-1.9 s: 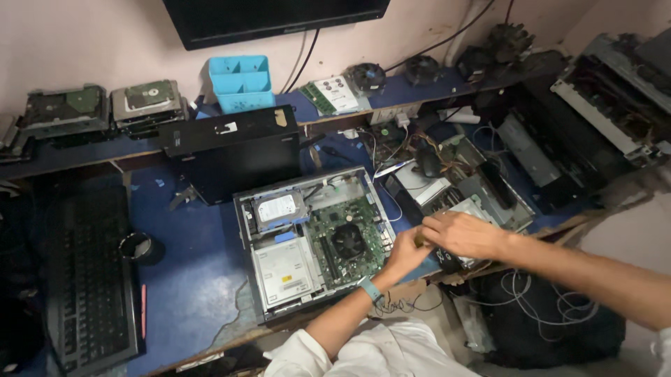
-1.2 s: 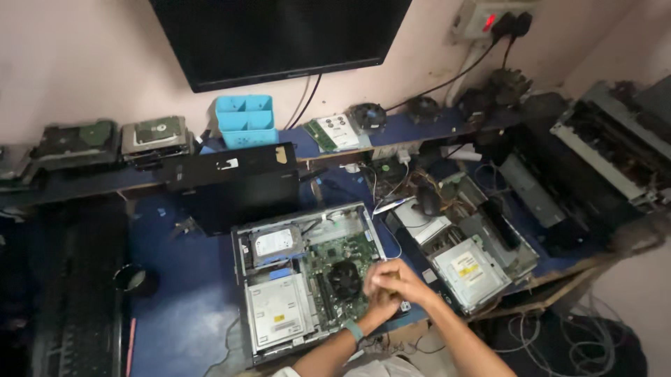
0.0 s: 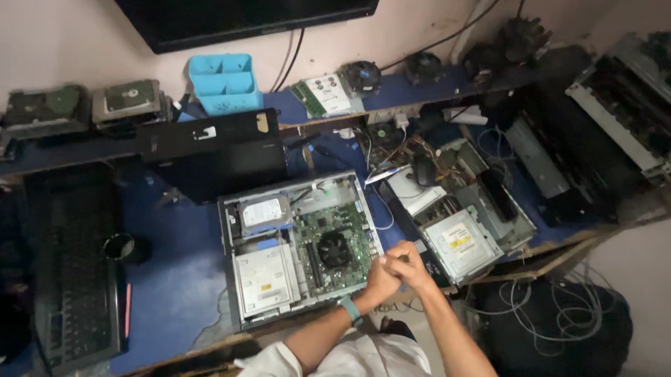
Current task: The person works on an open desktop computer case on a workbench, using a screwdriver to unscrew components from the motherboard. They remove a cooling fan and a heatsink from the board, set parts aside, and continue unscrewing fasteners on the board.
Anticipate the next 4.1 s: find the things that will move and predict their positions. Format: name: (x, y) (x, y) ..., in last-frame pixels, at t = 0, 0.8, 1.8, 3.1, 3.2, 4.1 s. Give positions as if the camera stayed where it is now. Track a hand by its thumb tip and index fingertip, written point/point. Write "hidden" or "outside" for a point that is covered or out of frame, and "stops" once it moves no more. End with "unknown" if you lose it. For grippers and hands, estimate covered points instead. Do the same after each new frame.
yellow screwdriver: (398, 262) (394, 262) (395, 264) (395, 265) (395, 266) (424, 255)
left hand: (402, 266)/(403, 259) (407, 272)/(406, 265) (408, 268)/(406, 260) (315, 253)/(314, 248) (310, 256)/(309, 251) (344, 281)/(339, 235)
right hand: (383, 260)/(403, 270) (378, 256)/(392, 271) (384, 256)/(389, 270) (388, 263)/(407, 276) (396, 257)/(412, 276) (452, 246)/(462, 259)

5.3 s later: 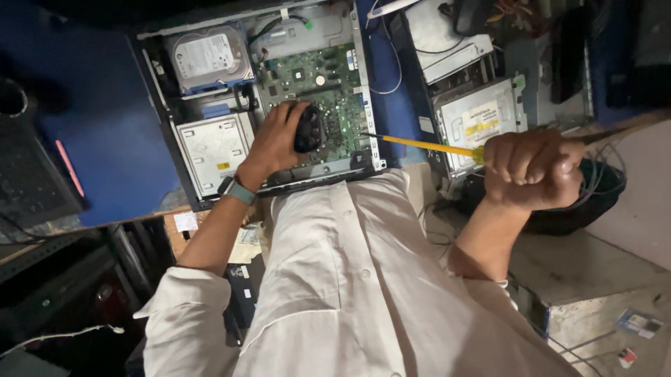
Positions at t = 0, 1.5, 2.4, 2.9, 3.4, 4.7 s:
yellow screwdriver: (461, 151) (456, 143) (457, 136) (455, 131) (448, 122) (386, 104)
right hand: (565, 166)/(535, 178) (553, 160)/(529, 177) (549, 155)/(529, 170) (547, 149)/(525, 167) (529, 137)/(510, 156) (402, 120)/(412, 133)

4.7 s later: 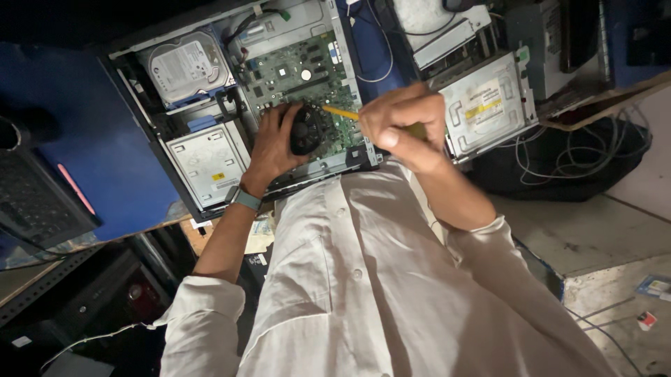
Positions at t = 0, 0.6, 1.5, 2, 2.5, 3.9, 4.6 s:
yellow screwdriver: (367, 119) (349, 130) (286, 108) (276, 93) (258, 114) (291, 117) (308, 112)
left hand: (307, 158)/(298, 103) (315, 158)/(300, 104) (292, 118)/(293, 105) (296, 109)/(291, 105) (257, 107)/(267, 104) (245, 129)/(265, 150) (264, 113)/(274, 146)
right hand: (384, 138)/(398, 145) (322, 139)/(346, 144) (288, 137)/(276, 104) (288, 123)/(297, 79) (336, 98)/(341, 73) (297, 142)/(316, 110) (295, 145)/(313, 115)

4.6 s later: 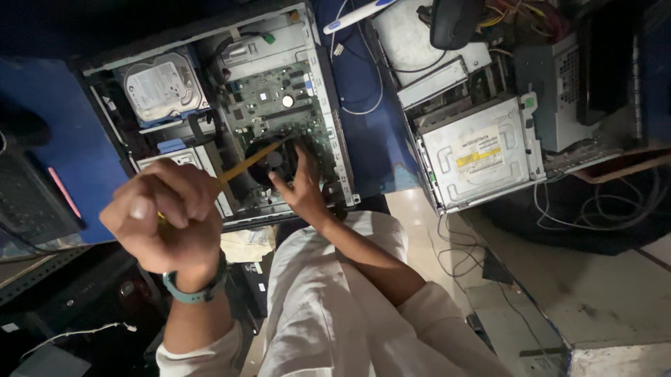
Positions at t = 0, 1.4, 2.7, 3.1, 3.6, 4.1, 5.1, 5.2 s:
yellow screwdriver: (218, 182) (225, 201) (275, 164) (262, 159) (255, 134) (248, 131) (287, 138) (280, 116)
left hand: (135, 196)/(176, 218) (99, 243)/(177, 227) (318, 161)/(307, 143) (303, 147)/(291, 132) (305, 122)/(269, 95) (292, 123)/(279, 93) (330, 142)/(333, 114) (328, 127)/(324, 99)
right hand: (273, 175)/(297, 144) (271, 207)/(275, 176) (261, 201)/(264, 183) (232, 189)/(245, 161) (232, 171)/(234, 137) (243, 164)/(223, 133) (238, 190)/(269, 178) (216, 141)/(269, 148)

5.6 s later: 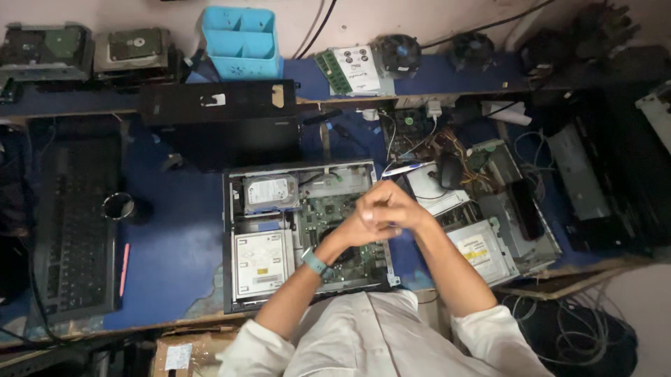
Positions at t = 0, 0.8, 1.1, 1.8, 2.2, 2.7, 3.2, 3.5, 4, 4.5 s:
left hand: (395, 230)/(392, 216) (396, 226)/(393, 209) (387, 214)/(380, 205) (386, 217)/(382, 213) (386, 221)/(382, 209) (390, 216)/(388, 206) (392, 213)/(390, 209) (383, 216)/(380, 212) (389, 225)/(385, 210) (388, 224)/(382, 217)
right hand: (366, 215)/(382, 225) (366, 200)/(391, 213) (366, 188)/(371, 210) (354, 206)/(371, 219) (372, 188)/(382, 213) (367, 186)/(379, 210) (369, 187)/(382, 209) (358, 195)/(370, 213) (374, 187)/(379, 213) (370, 189)/(380, 215)

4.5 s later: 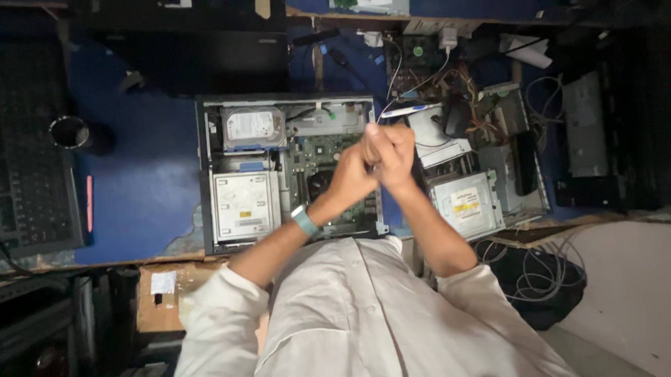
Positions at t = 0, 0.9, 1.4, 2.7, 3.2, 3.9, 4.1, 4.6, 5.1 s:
yellow screwdriver: (377, 157) (381, 151) (383, 170) (378, 197) (364, 176) (363, 182) (366, 173) (368, 179) (363, 195)
left hand: (382, 169)/(377, 162) (387, 167)/(384, 160) (384, 175)/(376, 162) (395, 198)/(368, 201) (387, 177)/(362, 185) (376, 174)/(374, 162) (375, 172)/(375, 167) (295, 178)/(287, 159) (316, 206)/(301, 184)
right hand: (370, 131)/(378, 162) (365, 151)/(378, 166) (391, 135)/(384, 169) (513, 148)/(542, 152) (513, 138)/(543, 149) (354, 183)/(365, 190) (356, 171)/(376, 188) (378, 155)/(395, 180) (425, 169)/(428, 198)

